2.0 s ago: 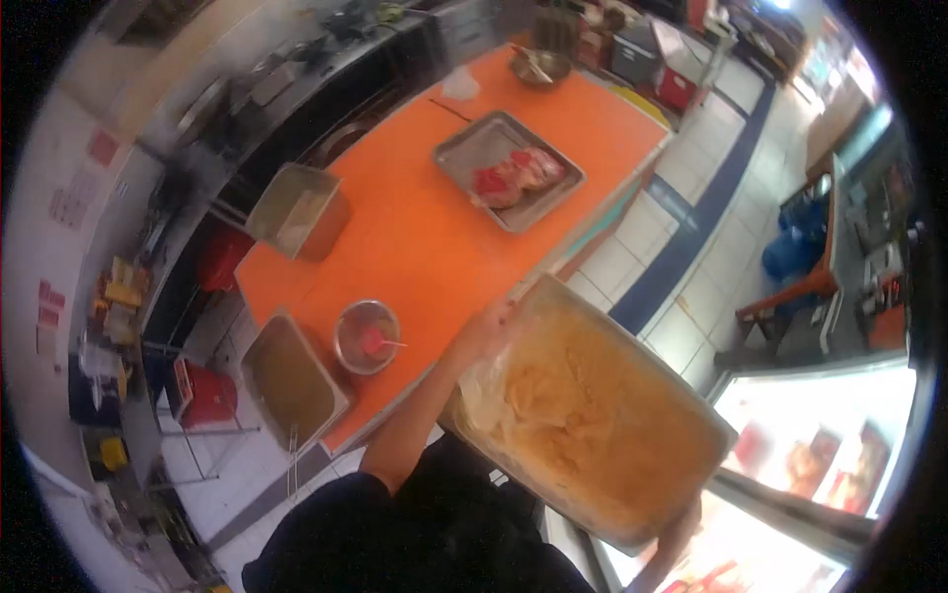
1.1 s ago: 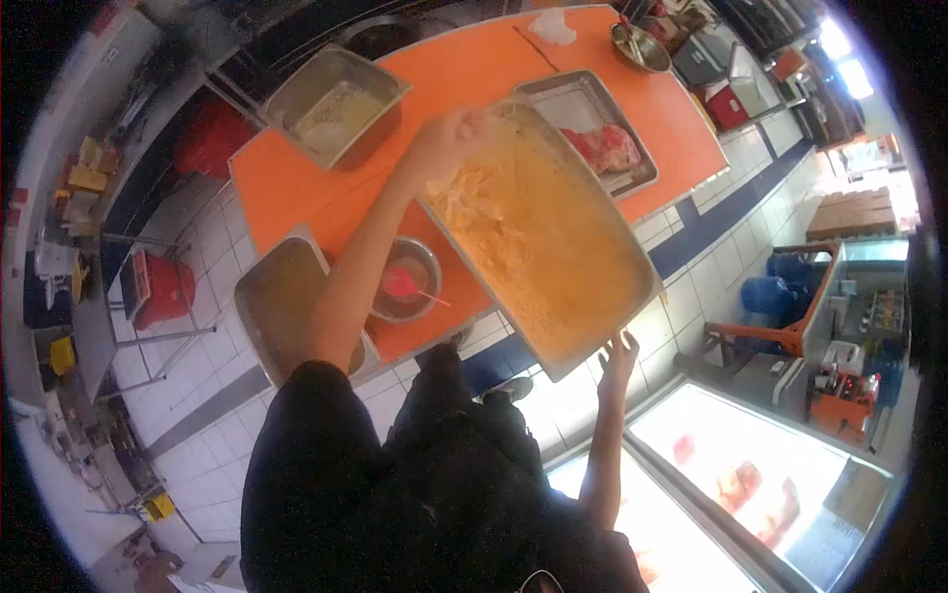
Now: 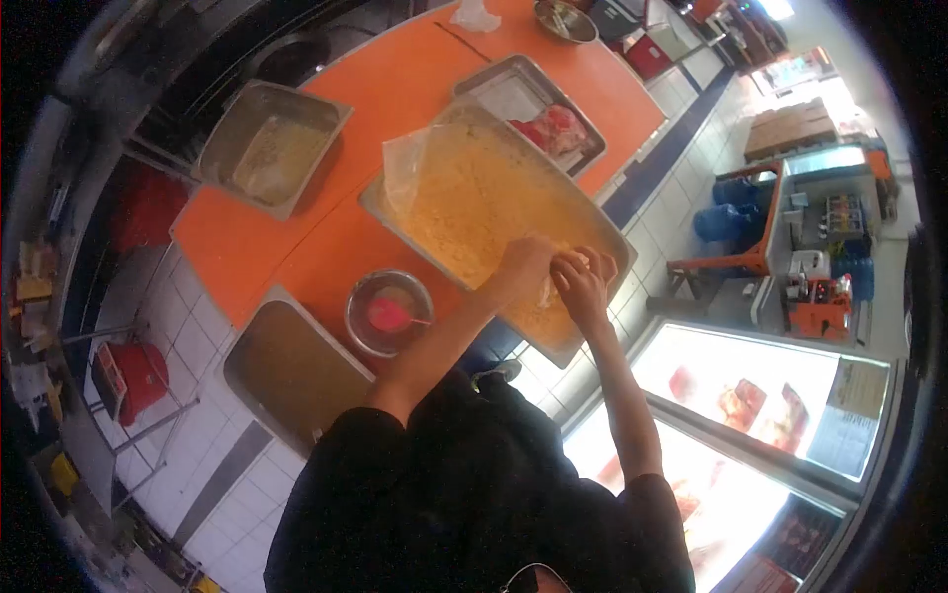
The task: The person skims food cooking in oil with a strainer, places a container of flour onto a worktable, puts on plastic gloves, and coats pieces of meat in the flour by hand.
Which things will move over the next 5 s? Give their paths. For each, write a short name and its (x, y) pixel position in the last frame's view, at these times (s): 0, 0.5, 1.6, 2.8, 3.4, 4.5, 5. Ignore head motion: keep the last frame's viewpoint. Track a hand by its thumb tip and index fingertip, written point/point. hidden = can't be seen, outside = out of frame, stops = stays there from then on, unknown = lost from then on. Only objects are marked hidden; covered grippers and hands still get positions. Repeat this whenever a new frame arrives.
flat clear plastic glove: (409, 166) (409, 166) (503, 188) (554, 229) (721, 121) (719, 52) (686, 39)
crumpled flour-coated glove: (551, 274) (538, 279) (615, 288) (607, 263) (776, 162) (721, 66) (691, 49)
yellow trash bin lid: (641, 82) (641, 82) (641, 82) (641, 82) (641, 82) (612, 73) (619, 67)
left hand: (548, 263)/(547, 257) (472, 208)/(464, 191) (510, 167)/(507, 156) (520, 351)/(505, 346) (641, 245)/(616, 235) (657, 67)/(652, 64) (664, 53)/(657, 51)
right hand: (555, 276)/(554, 269) (562, 287)/(561, 278) (615, 282)/(613, 276) (604, 241)/(600, 234) (746, 153)/(740, 147) (727, 70)/(727, 67) (696, 53)/(694, 51)

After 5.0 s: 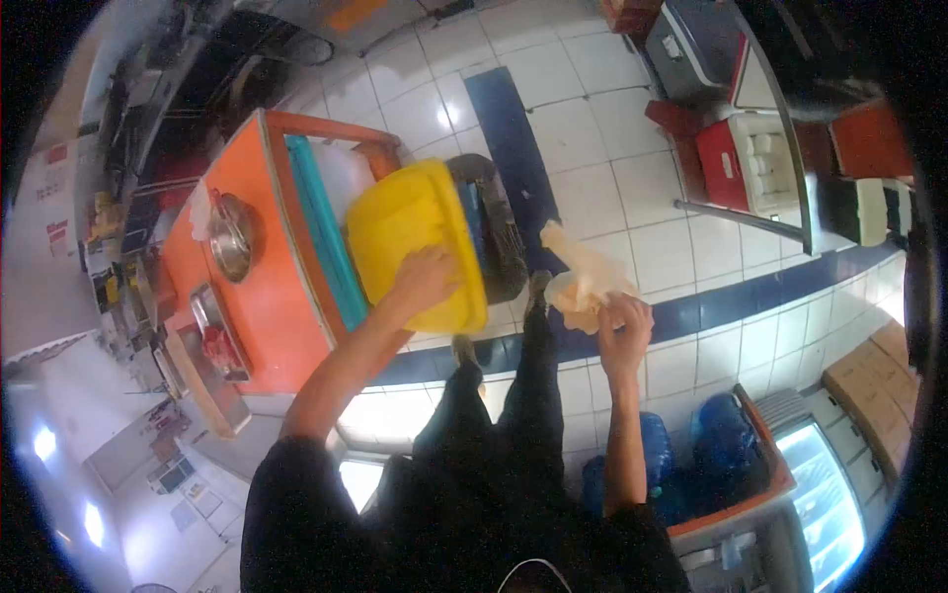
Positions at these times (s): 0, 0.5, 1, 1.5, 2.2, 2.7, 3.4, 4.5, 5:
flat clear plastic glove: (585, 262) (407, 194) hidden hidden hidden hidden hidden hidden hidden
crumpled flour-coated glove: (575, 301) (426, 230) hidden hidden hidden hidden hidden hidden hidden
yellow trash bin lid: (418, 248) (376, 269) (431, 262) stops
left hand: (457, 281)/(445, 268) (375, 305)/(368, 295) (412, 409)/(410, 382) (310, 508)/(307, 502) (241, 513)/(237, 511) (205, 479)/(203, 472) (243, 498)/(251, 501) (479, 370)/(478, 358) unknown
right hand: (603, 311)/(610, 300) (472, 228)/(479, 208) (620, 415)/(624, 411) (331, 437)/(330, 425) (251, 501)/(262, 504) (219, 507)/(210, 496) (403, 511)/(405, 510) (567, 485)/(568, 481) (653, 398)/(648, 401)

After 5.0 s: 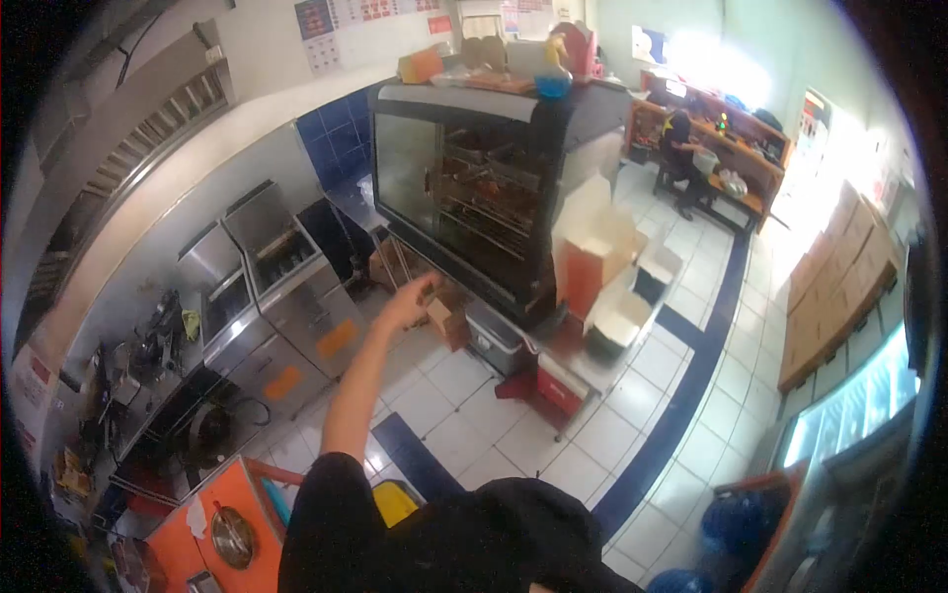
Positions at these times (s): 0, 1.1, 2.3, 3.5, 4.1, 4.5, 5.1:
clean clear plastic gloves: hidden (442, 74) (434, 77) (356, 88) (408, 129) (507, 254) (608, 511)
left hand: (432, 304)/(435, 286) (434, 72)/(441, 68) (427, 83)/(431, 81) (346, 93)/(350, 91) (401, 141)/(408, 138) (500, 243)/(511, 242) (558, 515)/(572, 522)
right hand: (577, 554)/(577, 559) (489, 414)/(485, 419) (494, 376)/(493, 382) (473, 336)/(475, 334) (406, 153)/(412, 134) (511, 287)/(514, 286) (579, 546)/(568, 544)

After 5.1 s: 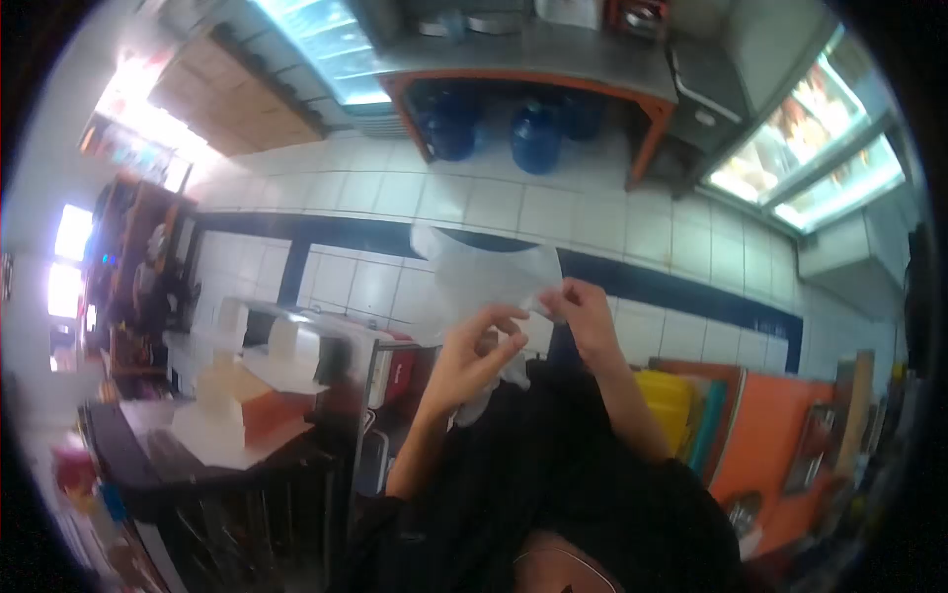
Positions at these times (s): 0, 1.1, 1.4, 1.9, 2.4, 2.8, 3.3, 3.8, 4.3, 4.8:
clean clear plastic gloves: (486, 289) (651, 126) (726, 150) (807, 207) (837, 216) (862, 221) (884, 254) (899, 278) (907, 306) hidden
left hand: (518, 347)/(517, 325) (660, 139)/(657, 142) (735, 166)/(730, 170) (814, 210)/(812, 218) (840, 215)/(837, 219) (866, 216)/(861, 216) (886, 251)/(884, 252) (900, 285)/(900, 284) (908, 319)/(907, 316) unknown
right hand: (540, 295)/(544, 307) (671, 143)/(678, 158) (747, 170)/(747, 181) (819, 220)/(820, 221) (846, 225)/(849, 234) (867, 231)/(865, 231) (891, 267)/(888, 270) (904, 281)/(901, 284) (911, 315)/(907, 316) unknown

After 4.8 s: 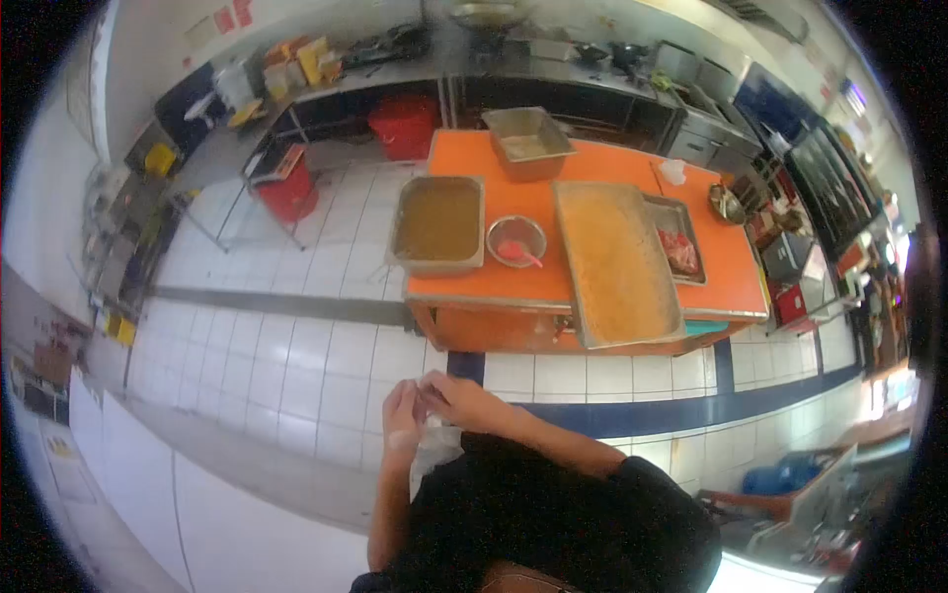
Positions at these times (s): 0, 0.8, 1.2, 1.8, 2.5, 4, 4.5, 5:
clean clear plastic gloves: (436, 442) (403, 350) (367, 365) (364, 369) (385, 374) (338, 416) (358, 401) (347, 436)
left hand: (415, 384)/(423, 402) (421, 403)/(409, 399) (390, 388)/(376, 388) (385, 406)/(377, 406) (425, 425)/(420, 419) (299, 415)/(305, 413) (317, 409)/(329, 397) (339, 447)/(339, 440)
right hand: (429, 405)/(430, 394) (420, 351)/(415, 350) (383, 367)/(379, 377) (339, 379)/(355, 347) (336, 364)/(344, 304) (347, 388)/(348, 382) (373, 364)/(373, 354) (346, 449)/(358, 438)

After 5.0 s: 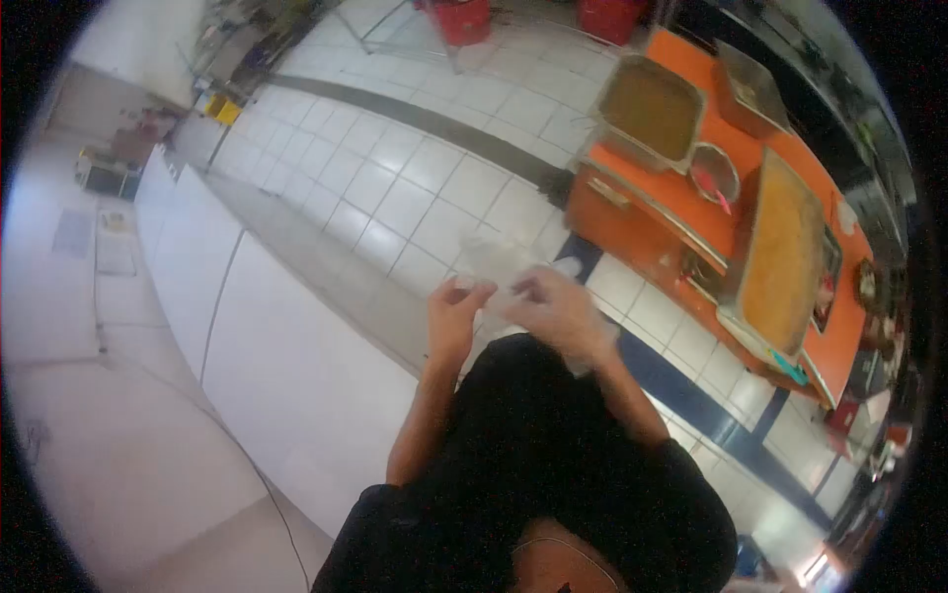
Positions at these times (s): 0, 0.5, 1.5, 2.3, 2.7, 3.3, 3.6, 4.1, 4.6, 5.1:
clean clear plastic gloves: (504, 282) (546, 264) (562, 267) (758, 240) hidden hidden hidden hidden hidden hidden
piece of raw meat: hidden hidden hidden hidden hidden hidden hidden hidden (829, 320) (812, 261)
left hand: (480, 289)/(477, 280) (503, 300)/(498, 305) (538, 272)/(554, 261) (743, 211)/(771, 218) (840, 226)/(835, 225) (833, 246)/(831, 246) (850, 278)/(842, 265) (838, 277)/(837, 266) (866, 282)/(859, 269) (842, 282)/(841, 279)
right hand: (513, 302)/(524, 292) (553, 283)/(561, 283) (556, 302)/(555, 277) (740, 286)/(737, 271) (833, 302)/(833, 293) (829, 276)/(826, 271) (838, 298)/(840, 292) (833, 304)/(838, 303) stops

